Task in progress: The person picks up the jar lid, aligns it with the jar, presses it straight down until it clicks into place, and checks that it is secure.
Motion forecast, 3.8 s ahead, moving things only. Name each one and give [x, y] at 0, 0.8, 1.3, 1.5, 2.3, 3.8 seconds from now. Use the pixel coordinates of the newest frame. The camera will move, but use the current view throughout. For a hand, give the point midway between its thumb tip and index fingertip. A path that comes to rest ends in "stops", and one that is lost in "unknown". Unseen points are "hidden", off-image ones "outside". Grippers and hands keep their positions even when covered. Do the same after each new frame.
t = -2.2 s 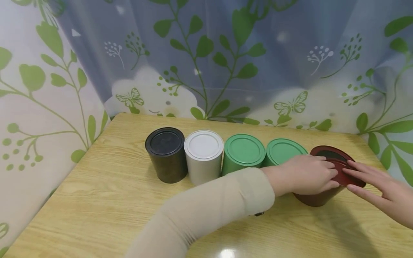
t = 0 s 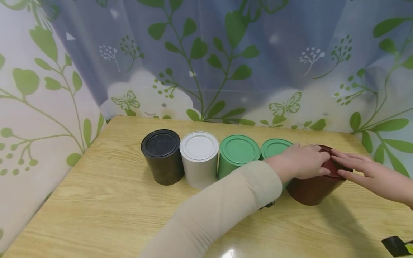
left hand: [323, 164] [327, 164] [328, 165] [326, 167] [311, 164] [326, 165]

